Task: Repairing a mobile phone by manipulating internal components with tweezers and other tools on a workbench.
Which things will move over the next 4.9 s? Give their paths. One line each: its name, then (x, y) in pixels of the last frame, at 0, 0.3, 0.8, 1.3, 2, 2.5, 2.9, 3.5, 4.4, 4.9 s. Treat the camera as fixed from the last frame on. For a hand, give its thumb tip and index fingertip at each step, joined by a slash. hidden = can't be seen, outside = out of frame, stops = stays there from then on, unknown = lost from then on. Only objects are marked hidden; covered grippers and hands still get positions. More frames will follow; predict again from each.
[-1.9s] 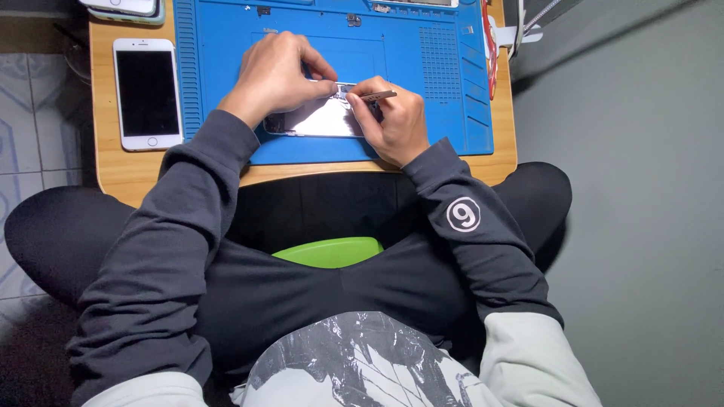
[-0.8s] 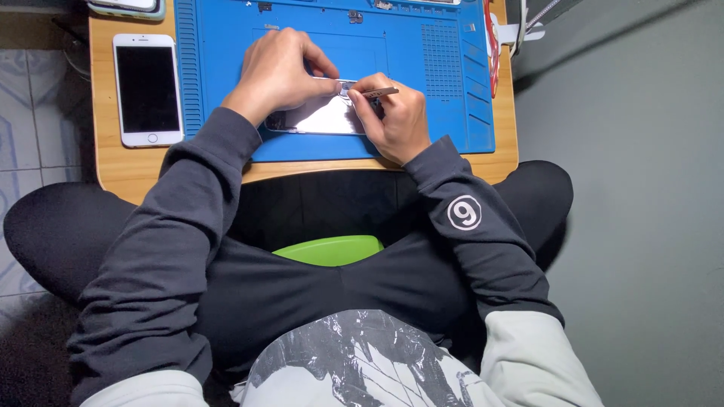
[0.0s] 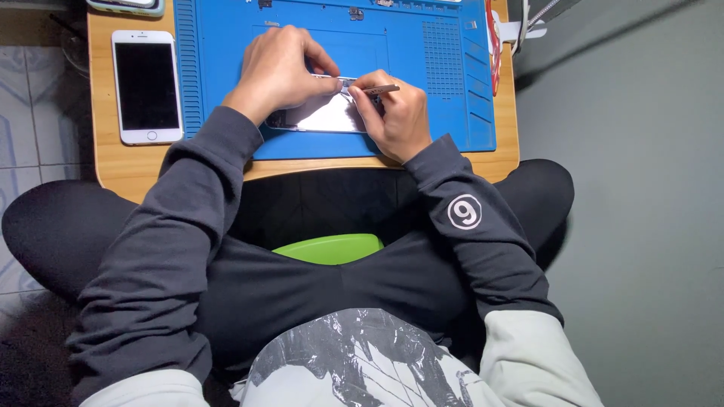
metal tweezers: (376, 89) (373, 87) (375, 84) (369, 84) (372, 83) (373, 83) (373, 81) (373, 79) (369, 74) (422, 66)
right hand: (354, 89)/(355, 91) (351, 87)/(354, 89) (351, 84)/(354, 86) (348, 84)/(354, 86) (350, 85)/(354, 85) (351, 84)/(354, 86) (350, 82)/(354, 85) (350, 81)/(354, 84) (347, 79)/(351, 85) (397, 60)/(396, 55)

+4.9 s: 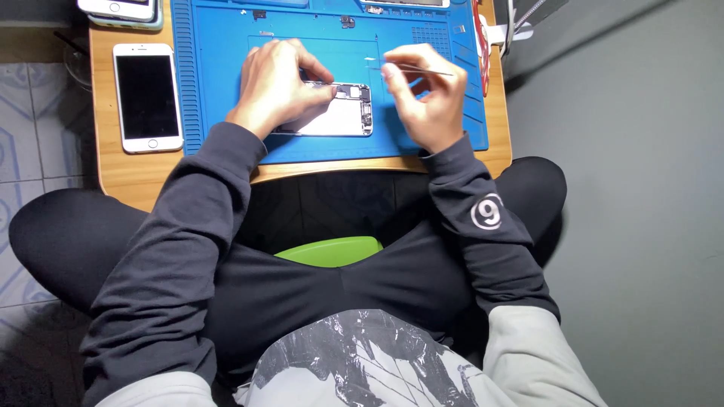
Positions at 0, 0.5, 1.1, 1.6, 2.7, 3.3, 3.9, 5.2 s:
metal tweezers: (412, 69) (440, 67) (420, 77) (418, 80) (416, 78) (416, 78) (415, 78) (399, 72)
left hand: (334, 88)/(329, 81) (330, 91)/(328, 85) (315, 92)/(311, 80) (313, 89)/(305, 82) stops
right hand: (387, 64)/(386, 60) (420, 67)/(421, 61) (404, 77)/(405, 75) (403, 79)/(403, 77) (401, 78)/(401, 76) (401, 79)/(400, 79) (400, 78)/(399, 77) (382, 72)/(383, 71)

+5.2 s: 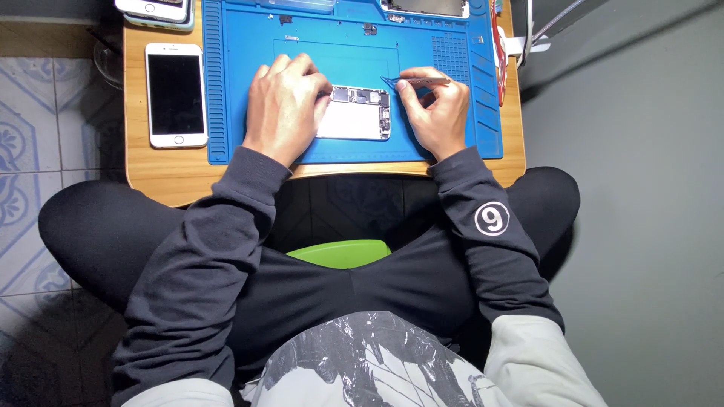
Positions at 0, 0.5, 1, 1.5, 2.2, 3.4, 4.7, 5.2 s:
metal tweezers: (417, 80) (419, 77) (419, 78) (405, 83) (362, 104) (388, 89) (475, 44) (465, 40)
right hand: (401, 79)/(402, 79) (402, 78)/(400, 79) (402, 78)/(400, 76) (390, 82)/(389, 77) (352, 102)/(350, 98) (374, 88)/(373, 83) (483, 44)/(479, 34) (462, 60)/(466, 41)

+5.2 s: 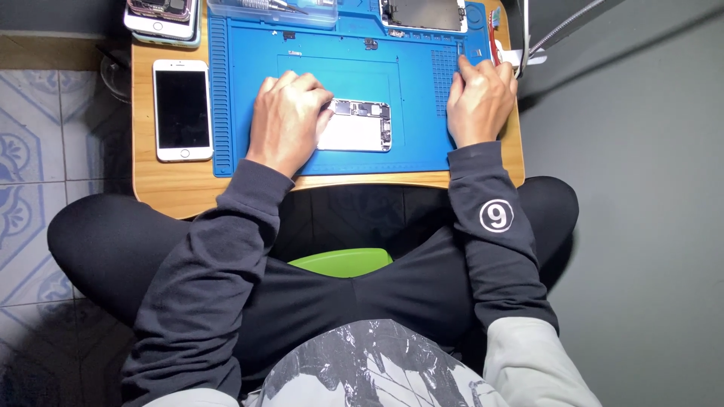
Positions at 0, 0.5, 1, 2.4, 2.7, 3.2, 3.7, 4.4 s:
metal tweezers: (462, 54) (459, 57) (457, 77) stops
blue precision screwdriver: hidden hidden outside (345, 57) (352, 66) (351, 70) (347, 74) (342, 79)
right hand: (459, 73)/(462, 54) (457, 74)/(461, 57) (360, 20)/(360, 13) (342, 68)/(341, 38) (346, 75)/(356, 45) (344, 78)/(355, 57) (343, 79)/(352, 58) (337, 85)/(344, 61)

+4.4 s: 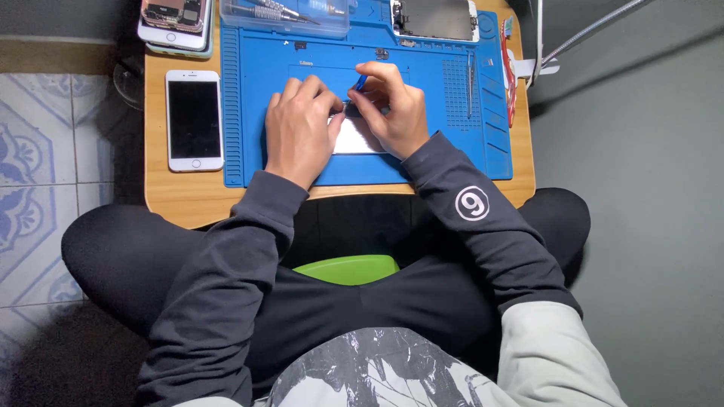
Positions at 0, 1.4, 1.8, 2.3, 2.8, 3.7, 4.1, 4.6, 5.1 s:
left hand: (341, 113)/(336, 109) (353, 109)/(345, 104) (351, 101)/(348, 104) stops
right hand: (351, 94)/(359, 70) (350, 83)/(349, 79) (356, 80)/(357, 81) (348, 84)/(354, 75) (354, 83)/(351, 72) (351, 82)/(355, 74) (350, 85)/(352, 73) stops

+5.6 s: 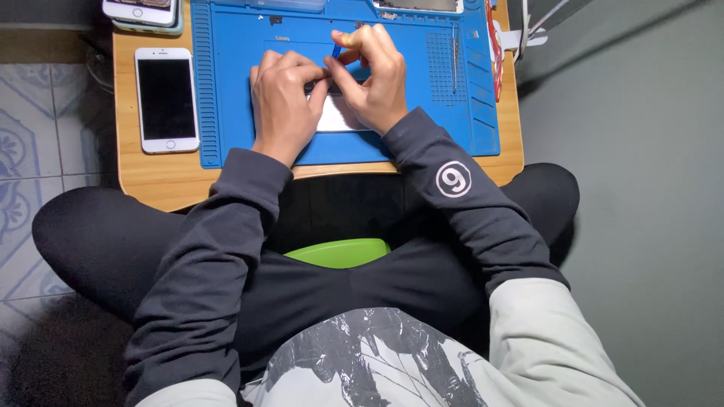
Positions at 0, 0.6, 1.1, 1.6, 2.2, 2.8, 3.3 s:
blue precision screwdriver: (335, 55) (335, 59) (331, 58) (330, 60) (334, 62) (342, 39) outside
left hand: (327, 75)/(328, 75) (324, 78)/(328, 80) (324, 78)/(322, 84) (323, 80)/(320, 86) (324, 81)/(324, 77) (318, 93)/(310, 81) (320, 89)/(316, 90)
right hand: (329, 56)/(337, 48) (325, 59)/(340, 57) (323, 62)/(334, 51) (325, 64)/(330, 53) (323, 63)/(334, 50) (342, 40)/(354, 39) (339, 4)/(339, 1)

